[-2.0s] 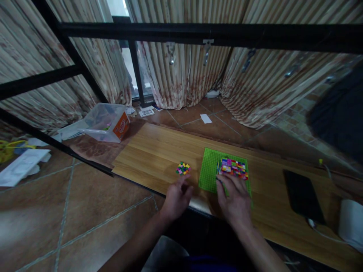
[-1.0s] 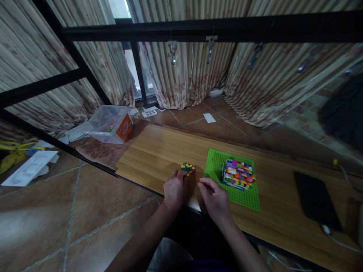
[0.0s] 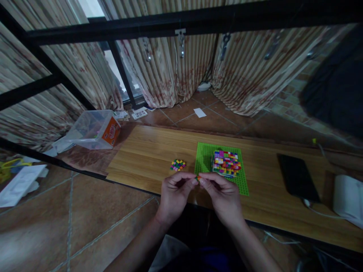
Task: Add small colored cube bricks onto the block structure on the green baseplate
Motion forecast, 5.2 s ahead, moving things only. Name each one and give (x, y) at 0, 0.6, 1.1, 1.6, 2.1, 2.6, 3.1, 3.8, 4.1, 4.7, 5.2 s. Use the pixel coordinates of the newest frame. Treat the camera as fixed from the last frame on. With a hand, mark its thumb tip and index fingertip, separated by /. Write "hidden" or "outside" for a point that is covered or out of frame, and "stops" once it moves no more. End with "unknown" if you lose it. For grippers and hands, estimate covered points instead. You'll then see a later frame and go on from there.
small orange brick: (199, 178) (201, 176) (220, 171) (241, 171) hidden hidden hidden hidden hidden hidden hidden
small green brick: (196, 178) (200, 175) (216, 170) hidden hidden hidden hidden hidden hidden hidden hidden
small green brick: hidden hidden hidden hidden hidden hidden hidden hidden hidden (185, 166) (205, 169)
left hand: (198, 180)/(197, 178) (201, 179)/(202, 177) (212, 172)/(216, 171) (219, 164)/(221, 164) (220, 163)/(222, 163) (217, 163)/(221, 148) (220, 166)/(219, 149) (177, 176)/(175, 157) (182, 173)/(182, 153) (182, 171)/(183, 160) (202, 170)/(205, 168)
right hand: (200, 179)/(198, 176) (203, 177)/(201, 174) (225, 173)/(221, 172) (247, 169)/(243, 168) (238, 162)/(236, 158) (224, 158)/(227, 152) (226, 159)/(227, 154) (190, 170)/(184, 166) (185, 166)/(181, 166) (186, 167)/(184, 167) (207, 173)/(205, 169)

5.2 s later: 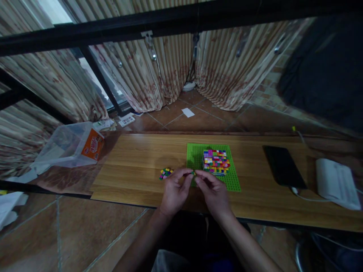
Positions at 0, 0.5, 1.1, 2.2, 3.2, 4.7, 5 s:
small green brick: (195, 174) (225, 179) hidden hidden hidden hidden hidden
small yellow brick: (192, 173) (199, 167) (206, 160) hidden hidden hidden hidden
small magenta brick: hidden (176, 173) (176, 173) (176, 173) (183, 180) (194, 188) (196, 188)
left hand: (192, 176)/(194, 173) (209, 166)/(211, 166) (205, 166)/(206, 160) (163, 181)/(164, 176) (171, 179)/(172, 178) (193, 187)/(193, 179) (195, 188)/(195, 177)
right hand: (197, 178)/(194, 173) (228, 180)/(225, 177) (213, 158)/(218, 149) (183, 182)/(179, 178) (183, 180)/(180, 179) (198, 186)/(193, 182) (199, 186)/(193, 184)

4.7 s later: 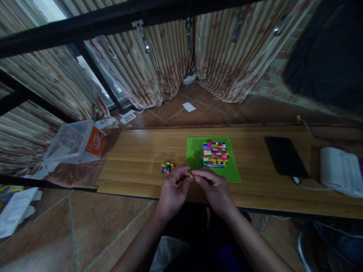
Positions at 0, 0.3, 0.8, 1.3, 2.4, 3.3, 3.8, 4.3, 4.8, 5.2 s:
small magenta brick: (192, 179) (195, 179) (196, 181) (203, 169) hidden hidden hidden hidden hidden hidden
small yellow brick: (191, 176) (193, 177) (194, 180) (202, 169) hidden hidden hidden hidden hidden hidden
small orange brick: hidden hidden hidden (173, 167) (173, 167) (173, 167) (173, 171) (185, 177) (196, 176) (205, 175)
left hand: (191, 178)/(192, 171) (194, 179)/(193, 169) (195, 183)/(193, 172) (203, 171)/(201, 163) (205, 173)/(207, 156) (166, 177)/(162, 162) (167, 176)/(165, 162) (167, 168)/(172, 163) (166, 162)/(171, 162) (204, 162)/(208, 162)
right hand: (196, 177)/(191, 173) (198, 178)/(192, 176) (197, 181)/(194, 173) (206, 169)/(204, 168) (207, 162)/(202, 156) (181, 175)/(177, 173) (174, 169)/(172, 171) (186, 178)/(183, 177) (191, 182)/(187, 180) (208, 181)/(205, 179)

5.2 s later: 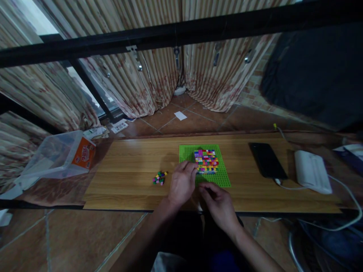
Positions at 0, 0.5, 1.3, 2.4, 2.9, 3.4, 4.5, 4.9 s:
small orange brick: (198, 182) (210, 180) hidden hidden (206, 171) (209, 169) hidden hidden
left hand: (196, 170)/(200, 169) (198, 166)/(198, 167) (197, 171)/(197, 167) (195, 170)/(197, 165) (198, 165)/(196, 160) (198, 164)/(197, 160) (196, 174)/(197, 166) (196, 176)/(198, 167)
right hand: (201, 189)/(198, 187) (211, 183)/(208, 180) (203, 177)/(201, 167) (203, 179)/(202, 167) (209, 174)/(206, 172) (212, 173)/(208, 171) (204, 168)/(200, 167) (208, 170)/(204, 166)

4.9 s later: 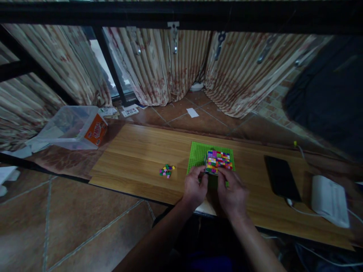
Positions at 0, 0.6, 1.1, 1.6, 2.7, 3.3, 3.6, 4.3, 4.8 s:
left hand: (205, 176)/(208, 168) (205, 176)/(208, 169) (173, 181)/(175, 172) (168, 180)/(166, 169) (164, 175)/(171, 166) (165, 174)/(170, 170) (166, 173)/(171, 169) (165, 174)/(173, 168) (162, 181)/(169, 168)
right hand: (220, 173)/(216, 168) (216, 177)/(211, 168) (210, 186)/(206, 175) (173, 175)/(164, 165) (173, 172)/(167, 166) (174, 173)/(169, 169) (174, 172)/(168, 169) (168, 171)/(164, 165) (159, 168)/(154, 164)

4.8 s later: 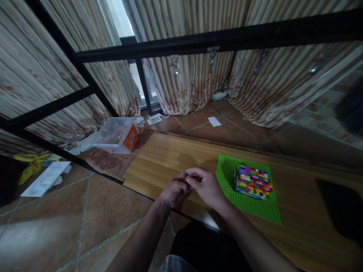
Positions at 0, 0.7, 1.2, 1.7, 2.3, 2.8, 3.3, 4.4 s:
bunch of small colored bricks: (188, 181) (177, 184) (182, 193) (187, 196) (214, 202) (222, 201) (222, 203) (220, 204)
small dark green brick: (185, 175) (198, 180) hidden hidden (249, 208) (267, 202) (265, 198) (254, 187)
left hand: (190, 192)/(197, 179) (178, 174)/(180, 179) (184, 184)/(185, 188) (189, 187)/(191, 187) (213, 189)/(218, 193) (223, 191)/(225, 198) (226, 192)/(224, 200) (225, 195)/(226, 203)
right hand: (188, 179)/(183, 173) (198, 179)/(198, 179) (197, 178)/(196, 176) (198, 178)/(197, 180) (259, 211)/(245, 205) (273, 205)/(269, 202) (272, 201)/(267, 196) (258, 192)/(254, 189)

